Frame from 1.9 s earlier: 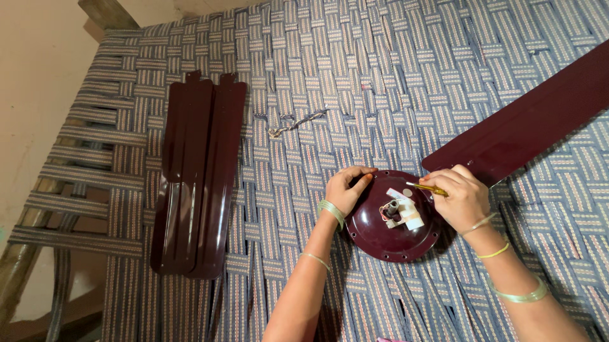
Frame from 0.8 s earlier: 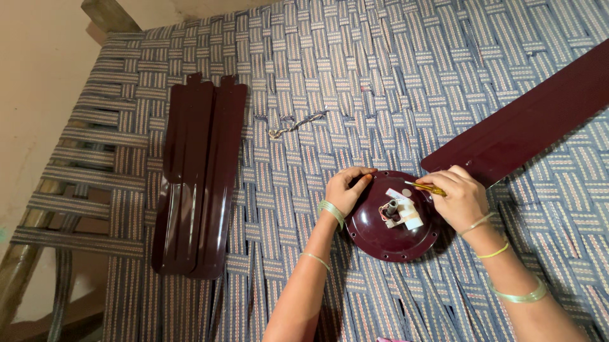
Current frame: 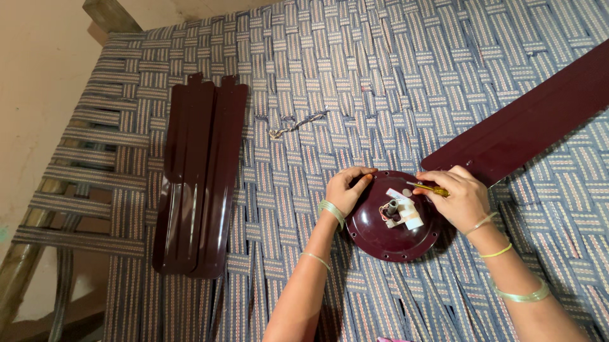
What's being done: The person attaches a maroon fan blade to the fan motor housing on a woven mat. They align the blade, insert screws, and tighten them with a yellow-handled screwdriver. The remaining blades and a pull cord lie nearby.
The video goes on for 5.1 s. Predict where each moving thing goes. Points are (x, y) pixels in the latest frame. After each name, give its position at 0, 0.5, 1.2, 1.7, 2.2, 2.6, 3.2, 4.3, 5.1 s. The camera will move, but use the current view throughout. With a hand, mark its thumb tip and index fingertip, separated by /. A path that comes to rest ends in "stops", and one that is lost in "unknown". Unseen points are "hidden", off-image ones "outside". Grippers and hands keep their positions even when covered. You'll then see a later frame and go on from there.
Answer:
right hand: (422, 189)/(420, 177) (431, 188)/(421, 181) (435, 189)/(418, 181) (429, 187)/(423, 179) (425, 185)/(426, 174) (421, 184)/(421, 178) (426, 187)/(418, 177) (422, 186)/(419, 180) (413, 180)/(426, 183)

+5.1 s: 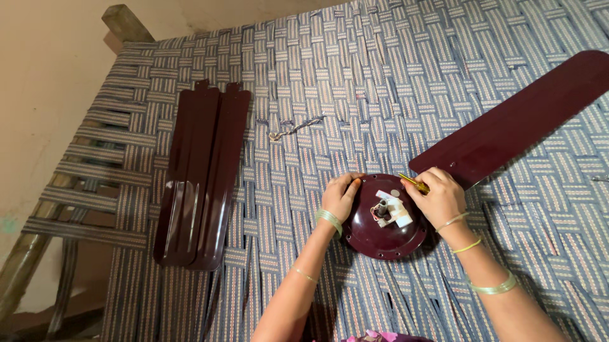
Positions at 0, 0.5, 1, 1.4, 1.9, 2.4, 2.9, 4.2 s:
yellow-handled screwdriver: (415, 183) (415, 185) (415, 183) (411, 182) (409, 181) (530, 165) (519, 162) (426, 182)
left hand: (357, 181)/(361, 176) (360, 183)/(363, 178) (367, 176)/(370, 173) (380, 175)/(382, 168) (393, 178)/(394, 171) (407, 163)/(407, 160) (423, 158)/(423, 157) (427, 160)/(428, 154)
right hand: (405, 182)/(418, 184) (407, 184)/(418, 184) (409, 186)/(417, 182) (421, 187)/(416, 181) (421, 186)/(415, 178) (506, 166)/(508, 166) (499, 161)/(500, 162) (420, 182)/(423, 177)

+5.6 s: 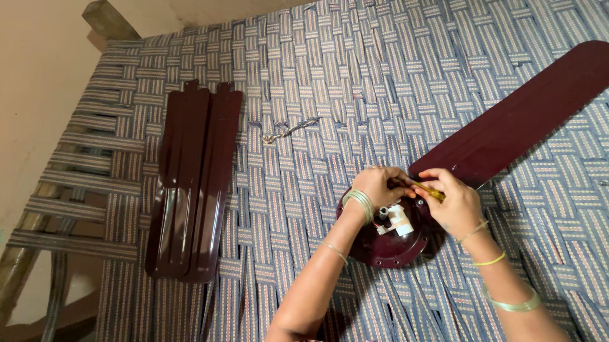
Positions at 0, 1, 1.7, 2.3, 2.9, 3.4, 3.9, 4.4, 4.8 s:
yellow-handled screwdriver: (427, 190) (473, 159) (465, 161) (464, 160) (466, 160) (455, 169) (455, 171) (447, 176) (445, 177)
left hand: (406, 192)/(406, 182) (408, 193)/(414, 184) (400, 189)/(408, 181) (398, 188)/(406, 177) (397, 188)/(401, 179) (396, 187)/(401, 180) (400, 189)/(402, 182) (398, 188)/(403, 179) (393, 187)/(399, 179)
right hand: (423, 189)/(428, 177) (470, 166)/(472, 151) (463, 168)/(464, 156) (467, 166)/(465, 154) (468, 165)/(467, 154) (456, 173)/(461, 159) (458, 170)/(479, 153) (447, 176)/(464, 148) (446, 177)/(462, 157)

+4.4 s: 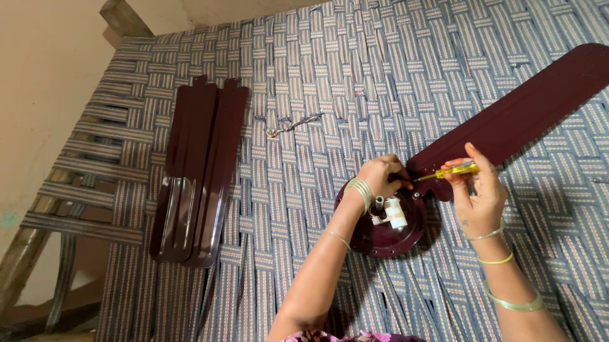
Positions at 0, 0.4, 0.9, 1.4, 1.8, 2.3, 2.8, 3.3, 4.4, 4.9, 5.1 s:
yellow-handled screwdriver: (448, 172) (446, 173) (435, 175) (432, 177) (428, 174) (426, 174) (421, 175) (418, 169) (419, 174) (420, 173) (425, 174)
left hand: (400, 184)/(405, 176) (395, 184)/(401, 176) (391, 179)/(406, 166) (395, 170)/(402, 163) (397, 162)/(400, 155) (428, 180)/(426, 165) (427, 187)/(433, 161) (420, 170)/(428, 155) (418, 172)/(429, 150) (422, 175)/(429, 160) (426, 175)/(432, 158)
right hand: (448, 172)/(466, 145) (447, 173)/(464, 154) (438, 175)/(445, 159) (431, 176)/(437, 158) (423, 177)/(435, 157) (424, 181)/(438, 173) (420, 182)/(427, 174) (419, 175)/(419, 164) (427, 175)/(428, 162) (423, 180)/(425, 167) (429, 175)/(429, 165)

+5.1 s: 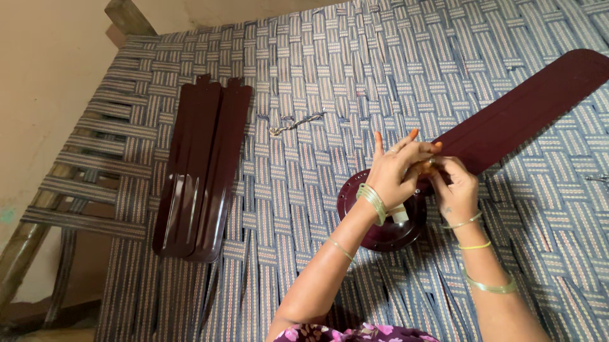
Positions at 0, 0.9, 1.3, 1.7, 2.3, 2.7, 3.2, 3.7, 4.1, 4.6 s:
yellow-handled screwdriver: (424, 168) (419, 166) (415, 166) (417, 164) (419, 168) (417, 168) (412, 167) (417, 164) stops
left hand: (426, 168)/(432, 152) (413, 167)/(426, 156) (424, 171)/(424, 155) (416, 162)/(422, 153) (414, 166)/(429, 160) (402, 169)/(428, 156) (401, 169)/(426, 161) (426, 166)/(429, 150) (427, 167)/(432, 152) (411, 168)/(428, 156)
right hand: (429, 170)/(428, 160) (424, 171)/(424, 160) (418, 173)/(424, 165) (416, 169)/(423, 160) (418, 173)/(419, 164) (419, 169)/(417, 162) (415, 167)/(419, 162) (415, 171)/(426, 165) (420, 173)/(419, 164) (411, 168)/(419, 157)

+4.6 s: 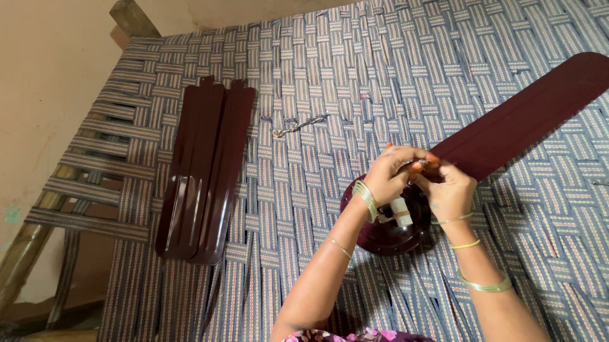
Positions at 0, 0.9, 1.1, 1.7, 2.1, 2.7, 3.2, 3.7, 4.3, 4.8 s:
yellow-handled screwdriver: (422, 167) (422, 167) (423, 168) (423, 167) (420, 166) (428, 167) (425, 180) (425, 180) (428, 183) (417, 177)
maroon fan motor housing: (385, 213) (385, 213) (385, 213) (385, 213) (385, 213) (385, 213) (385, 213) (383, 206) (379, 199) (379, 207)
left hand: (413, 169)/(430, 158) (419, 170)/(425, 157) (418, 171)/(427, 158) (421, 172)/(429, 156) (421, 170)/(425, 155) (416, 171)/(431, 160) (394, 173)/(384, 161) (353, 196)/(344, 183) stops
right hand: (413, 170)/(421, 158) (417, 179)/(420, 170) (415, 177)/(420, 169) (414, 173)/(425, 168) (415, 178)/(419, 167) (413, 174)/(426, 163) (433, 184)/(429, 173) (434, 186)/(426, 178) (430, 180)/(430, 185) (433, 183)/(423, 173)

